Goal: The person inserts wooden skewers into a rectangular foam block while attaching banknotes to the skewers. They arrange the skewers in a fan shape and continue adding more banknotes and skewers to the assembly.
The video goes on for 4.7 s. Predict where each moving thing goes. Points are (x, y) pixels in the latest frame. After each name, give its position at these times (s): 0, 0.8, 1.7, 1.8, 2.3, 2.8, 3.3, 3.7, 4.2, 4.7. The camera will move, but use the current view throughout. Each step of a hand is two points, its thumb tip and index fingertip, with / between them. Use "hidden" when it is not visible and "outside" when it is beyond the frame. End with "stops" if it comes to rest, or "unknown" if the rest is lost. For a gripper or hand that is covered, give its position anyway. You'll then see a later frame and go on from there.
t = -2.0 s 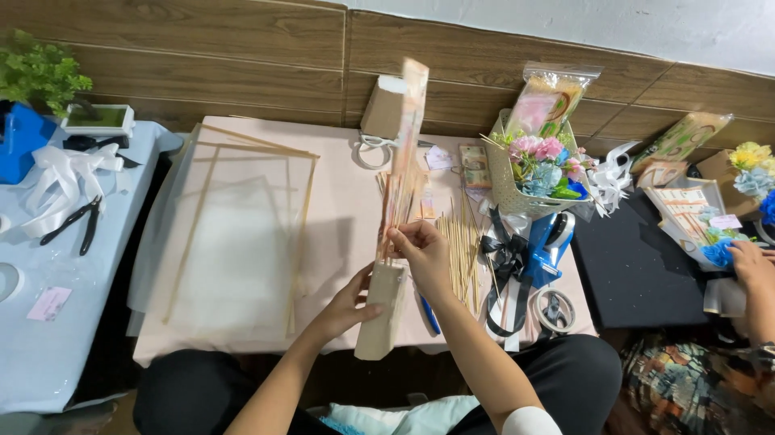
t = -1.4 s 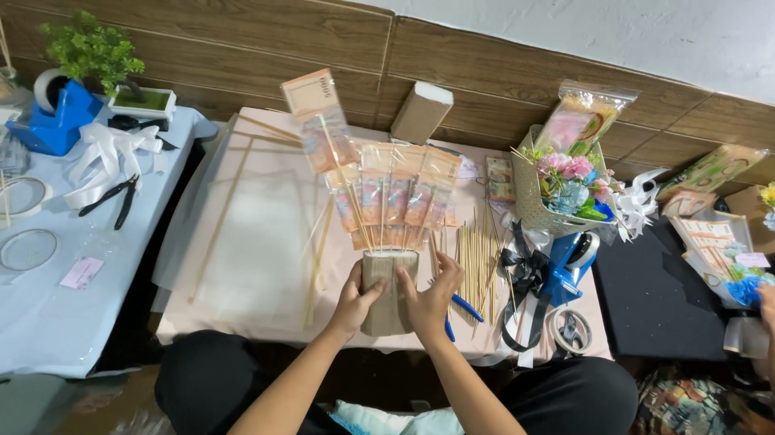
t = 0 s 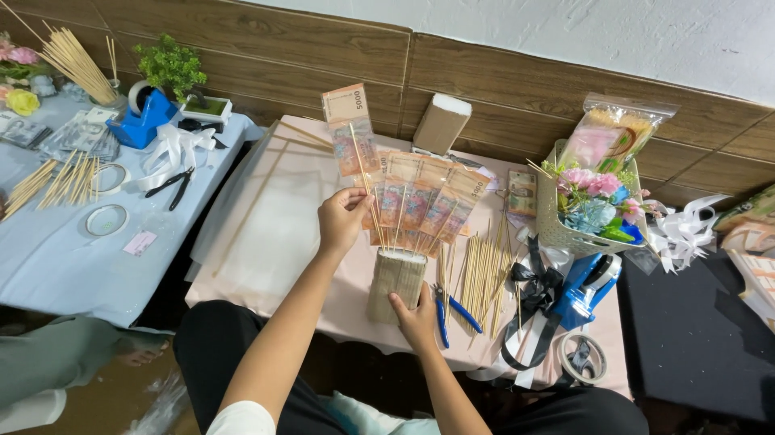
5000 banknote on a wooden skewer: (355, 144) (357, 155) (358, 168) (357, 169) (358, 177) (358, 182) (358, 187) stops
left hand: (370, 198)/(366, 193) (372, 214)/(368, 208) (373, 225)/(369, 221) (373, 226)/(369, 223) (374, 233)/(370, 231) (374, 240)/(371, 237) (375, 244)/(372, 241) stops

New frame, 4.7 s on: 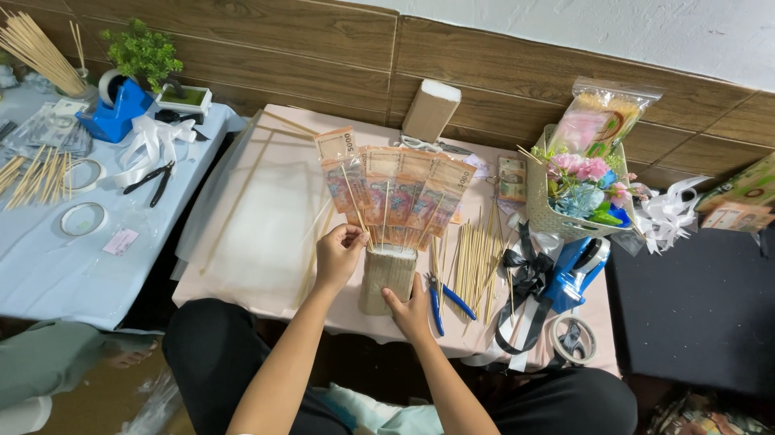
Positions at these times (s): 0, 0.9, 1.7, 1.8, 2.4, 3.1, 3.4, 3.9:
cardboard-wrapped foam block: (387, 280) (385, 280) (365, 264) stops
5000 banknote on a wooden skewer: (348, 180) (339, 179) (308, 170) (311, 169) (321, 172) (328, 169) stops
5000 banknote on a wooden skewer: hidden hidden (447, 216) (446, 215) (501, 165) (417, 74) (417, 74) (400, 75)
left hand: (366, 234)/(364, 235) (362, 232)/(358, 233) (366, 259)/(356, 237) stops
right hand: (382, 287)/(399, 271) (380, 288)/(396, 268) (451, 255)/(458, 252) (445, 253)/(455, 252) (466, 234)/(468, 231) (371, 177)/(377, 171) (370, 176)/(377, 171) (366, 177)/(371, 173)

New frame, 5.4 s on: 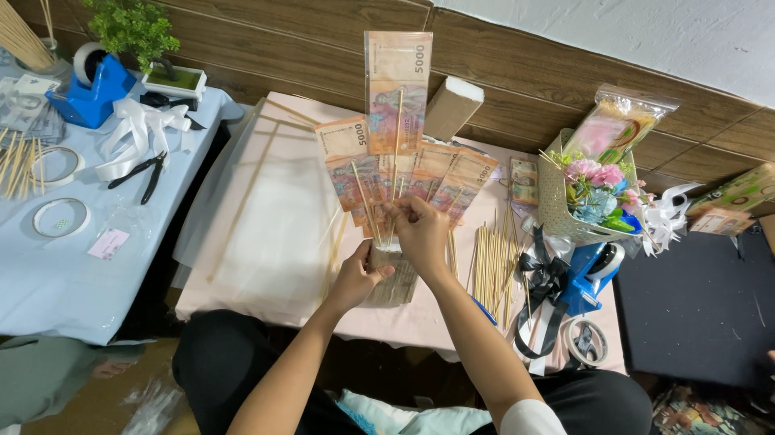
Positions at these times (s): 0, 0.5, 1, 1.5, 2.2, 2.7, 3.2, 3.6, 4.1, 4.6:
5000 banknote on a wooden skewer: (356, 173) (355, 176) (356, 171) (361, 170) (374, 160) (365, 160) (367, 157) (373, 153) stops
5000 banknote on a wooden skewer: (398, 106) (394, 120) (408, 130) (396, 126) (415, 125) (403, 118) (397, 66) (419, 62) (415, 63) (421, 76)
left hand: (390, 269)/(381, 248) (389, 271)/(380, 251) (390, 268)/(381, 250) (390, 261)/(368, 242) (405, 221)/(400, 217) (402, 216)/(399, 212) (402, 188)/(400, 183) (412, 182)/(410, 173) (412, 184)/(409, 177) (415, 190)/(411, 187)
right hand: (387, 205)/(393, 209) (383, 216)/(390, 218) (386, 220)/(395, 221) (384, 290)/(401, 272) (390, 296)/(414, 269) stops

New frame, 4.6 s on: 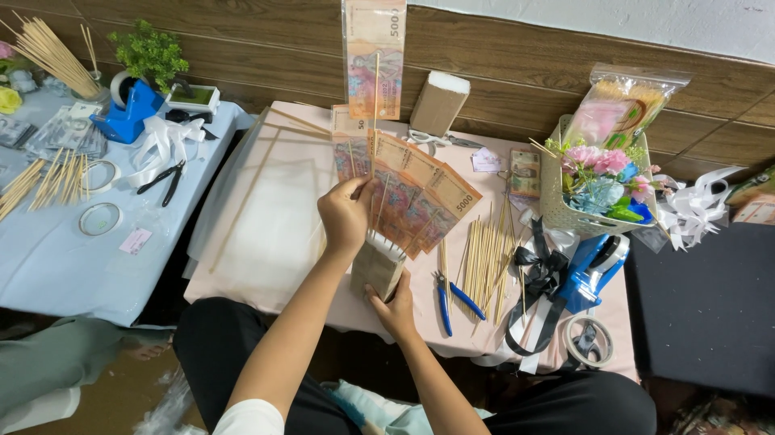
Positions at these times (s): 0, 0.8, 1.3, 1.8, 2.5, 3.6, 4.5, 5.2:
5000 banknote on a wooden skewer: (351, 151) (349, 158) (348, 161) (345, 161) (339, 161) (334, 165) stops
5000 banknote on a wooden skewer: (375, 70) (374, 89) (375, 104) (379, 121) (370, 137) (361, 146) (363, 160) (372, 174)
left hand: (377, 181)/(371, 178) (376, 192)/(371, 189) (376, 203)/(372, 206) (375, 215)/(372, 218) (369, 224)/(364, 227) (367, 212)/(364, 217) (363, 225)/(368, 234) (369, 234)/(373, 238)

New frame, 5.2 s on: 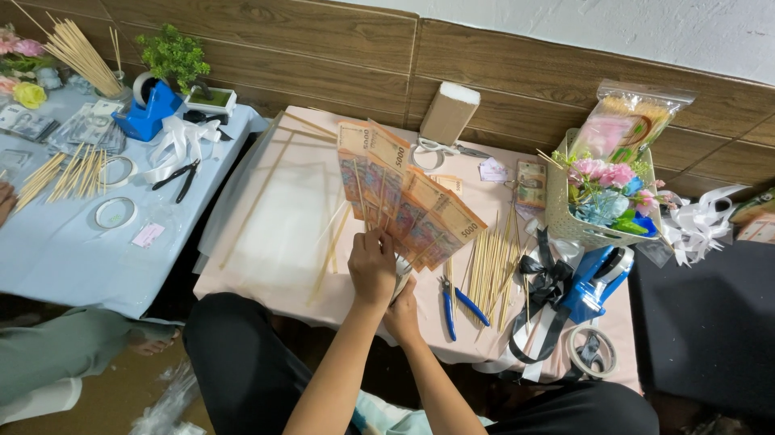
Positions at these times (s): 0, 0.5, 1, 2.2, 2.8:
left hand: (378, 234)/(382, 238) (384, 225)/(380, 221) (385, 219)/(380, 221) (376, 223)/(377, 233) (377, 225)/(376, 235)

